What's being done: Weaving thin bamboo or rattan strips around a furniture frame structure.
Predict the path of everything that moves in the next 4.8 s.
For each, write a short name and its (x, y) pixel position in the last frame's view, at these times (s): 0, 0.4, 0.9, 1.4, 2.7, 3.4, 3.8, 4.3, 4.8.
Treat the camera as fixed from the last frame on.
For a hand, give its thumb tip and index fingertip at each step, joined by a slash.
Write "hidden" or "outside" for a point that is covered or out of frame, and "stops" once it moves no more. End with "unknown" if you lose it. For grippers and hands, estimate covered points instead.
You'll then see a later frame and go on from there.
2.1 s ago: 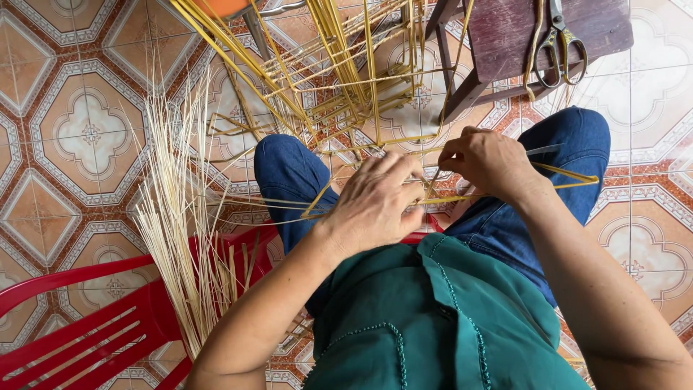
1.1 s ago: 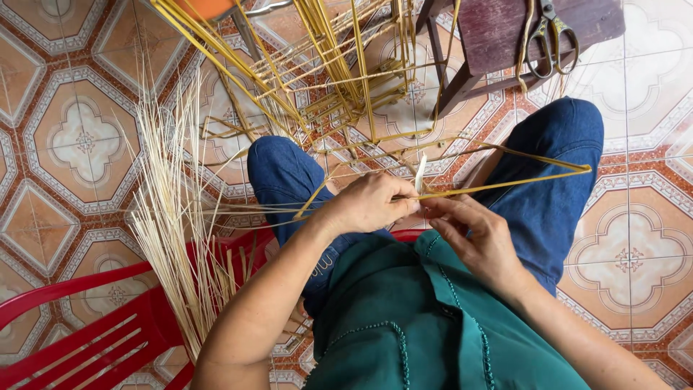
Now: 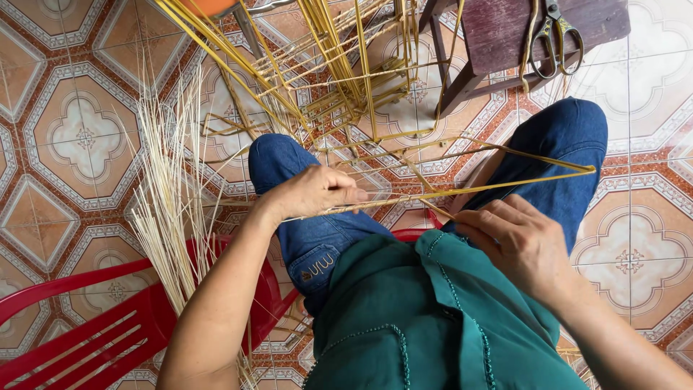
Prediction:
yellow wire frame being wrapped: (433, 186) (435, 185) (438, 182) (445, 185) (419, 196) (423, 195) (424, 193) stops
short flat wrapping strip: (439, 210) (431, 174) (420, 176) (415, 168) (437, 182) (438, 179) (438, 177) (440, 175) (430, 175)
thin pale rattan stick: hidden hidden hidden hidden hidden hidden (148, 253) (58, 307) (207, 239)
left hand: (365, 199)/(348, 206) (354, 191)/(345, 195) (361, 182)/(357, 185) (409, 187)/(412, 180) (368, 229)/(370, 211) (206, 222)/(204, 225) (125, 233)/(126, 234) outside unknown
right hand: (459, 231)/(458, 216) (440, 155)/(440, 149) (420, 164)/(420, 160) (419, 151)/(417, 146) (434, 162)/(433, 154) (435, 160)/(436, 152) (436, 158)/(437, 150) (439, 155)/(440, 148) (431, 151)/(433, 144)

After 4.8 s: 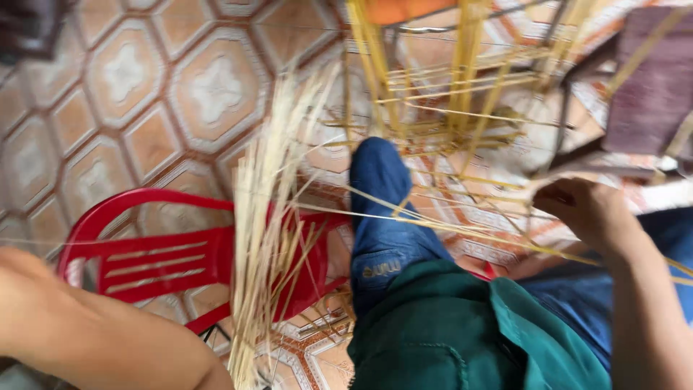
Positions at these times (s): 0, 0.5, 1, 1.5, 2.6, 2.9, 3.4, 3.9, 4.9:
yellow wire frame being wrapped: (514, 233) (532, 222) (532, 210) stops
short flat wrapping strip: (530, 222) (540, 210) (547, 204) (547, 205) (510, 212) (496, 224) (495, 227) (534, 205) (507, 206)
thin pale rattan stick: (317, 202) (531, 188) (487, 195) (479, 207) (475, 203) (478, 209) (478, 207) (482, 205) (477, 201)
right hand: (541, 200)/(543, 195) (581, 200)/(585, 192) (588, 200)/(587, 196) (585, 200)/(591, 198) (553, 223)/(554, 217) (501, 242)/(495, 232) (499, 241)/(494, 243) (560, 206)/(564, 200) (517, 198)/(516, 195)

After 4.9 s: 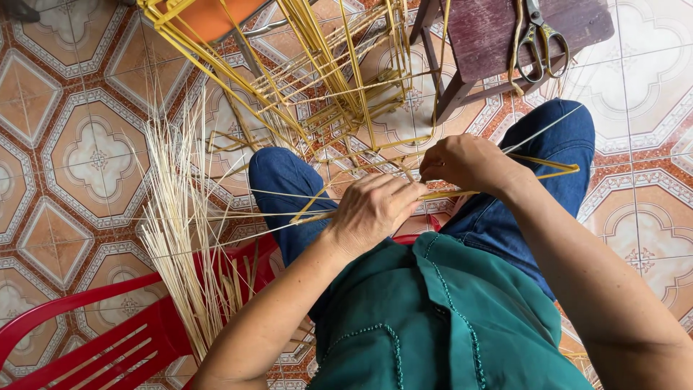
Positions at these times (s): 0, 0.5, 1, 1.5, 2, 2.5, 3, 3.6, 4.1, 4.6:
yellow wire frame being wrapped: (433, 191) (437, 190) (439, 188) (442, 186) (441, 190) (445, 190) (444, 190) (447, 190) (441, 196) (435, 195)
short flat wrapping strip: (422, 184) (426, 203) (437, 226) (452, 204) (437, 193) (435, 210) (439, 176) (443, 206) hidden hidden
long flat tan wrapping strip: (515, 38) (515, 38) (515, 38) (515, 38) (515, 38) (515, 38) (515, 38) (515, 38) (515, 38) (510, 3)
thin pale rattan stick: (384, 200) (388, 203) (390, 201) (391, 204) (386, 207) (386, 207) (385, 207) (391, 208) (364, 225) (366, 220)
left hand: (418, 203)/(419, 189) (422, 205)/(414, 199) (415, 204)/(417, 199) (431, 198)/(433, 190) (433, 190)/(426, 189) (434, 208)/(435, 194) (437, 190)/(426, 184) (436, 211)/(438, 194) (446, 215)/(437, 207) (439, 213)/(438, 201)
right hand: (427, 175)/(427, 171) (445, 223)/(442, 208) (439, 222)/(435, 226) (466, 204)/(446, 202) (461, 205)/(454, 180) (439, 222)/(437, 225) (461, 207)/(446, 201) (457, 212)/(448, 216) (521, 31)/(519, 20) (506, 50)/(502, 39)

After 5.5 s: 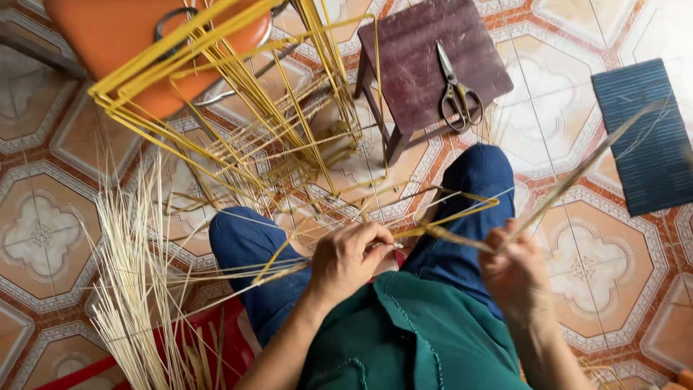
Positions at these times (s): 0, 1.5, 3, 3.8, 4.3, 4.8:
yellow wire frame being wrapped: (390, 225) (378, 236) (379, 234) (387, 237) (391, 232) (394, 233)
long flat tan wrapping strip: (531, 217) (467, 253) (448, 226) (442, 191) (404, 171) (389, 221)
left hand: (390, 247)/(384, 240) (377, 243)/(394, 220) (379, 244)/(377, 239) (380, 237)/(370, 228) (386, 233)/(377, 228) (382, 249)/(386, 237)
right hand: (515, 242)/(508, 232) (410, 253)/(410, 244) (389, 238)/(392, 229) (379, 209)/(391, 203) (415, 270)/(411, 266) (394, 255)/(390, 247)

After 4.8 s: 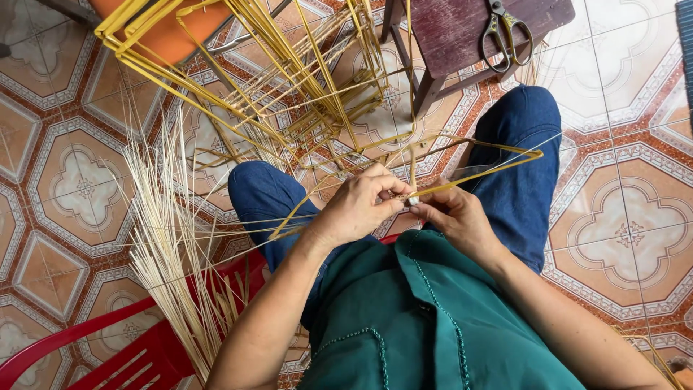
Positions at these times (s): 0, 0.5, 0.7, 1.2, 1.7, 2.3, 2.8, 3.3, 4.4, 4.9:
long flat tan wrapping strip: (413, 168) (432, 178) (422, 188) (437, 221) (441, 273) (443, 271) (502, 174) (438, 74) (471, 210) (530, 141)
left hand: (404, 203)/(408, 191) (409, 201)/(415, 185) (416, 200)/(411, 191) (414, 200)/(415, 188) (419, 175)/(422, 173) (442, 158)/(442, 170) (406, 177)/(400, 168) (417, 184)/(398, 173) (408, 176)/(401, 163) (430, 190)/(416, 177)
right hand: (416, 211)/(412, 203) (426, 222)/(427, 226) (429, 233)/(430, 228) (438, 259)/(437, 249) (445, 291)/(431, 288) (449, 288)/(432, 286) (504, 176)/(469, 185) (595, 67)/(539, 100) (490, 224)/(473, 225) (645, 140)/(578, 157)

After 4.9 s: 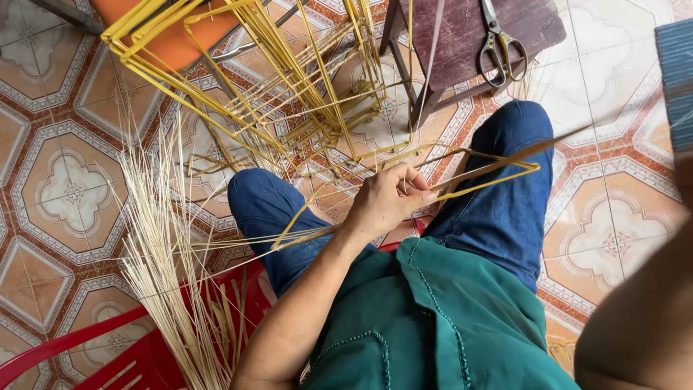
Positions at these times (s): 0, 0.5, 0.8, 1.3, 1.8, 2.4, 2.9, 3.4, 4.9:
long flat tan wrapping strip: (531, 149) (438, 187) (442, 189) (467, 221) (478, 248) (468, 238) (476, 224) (478, 218) (476, 214)
thin pale rattan stick: hidden hidden hidden hidden hidden hidden hidden (145, 340) outside
left hand: (432, 196)/(418, 184) (432, 196)/(417, 194) (416, 176)/(416, 188) (393, 181)/(388, 188) (376, 173)/(378, 178) (448, 224)/(452, 191) (421, 200)/(418, 194) (118, 288)/(120, 278) outside
right hand: (638, 151)/(576, 166) (447, 210)/(439, 196) (441, 209)/(436, 202) (476, 236)/(477, 236) (499, 276)/(491, 275) (470, 256)/(465, 230) (481, 235)/(471, 239) (480, 230)/(470, 235) (478, 227)/(468, 230)

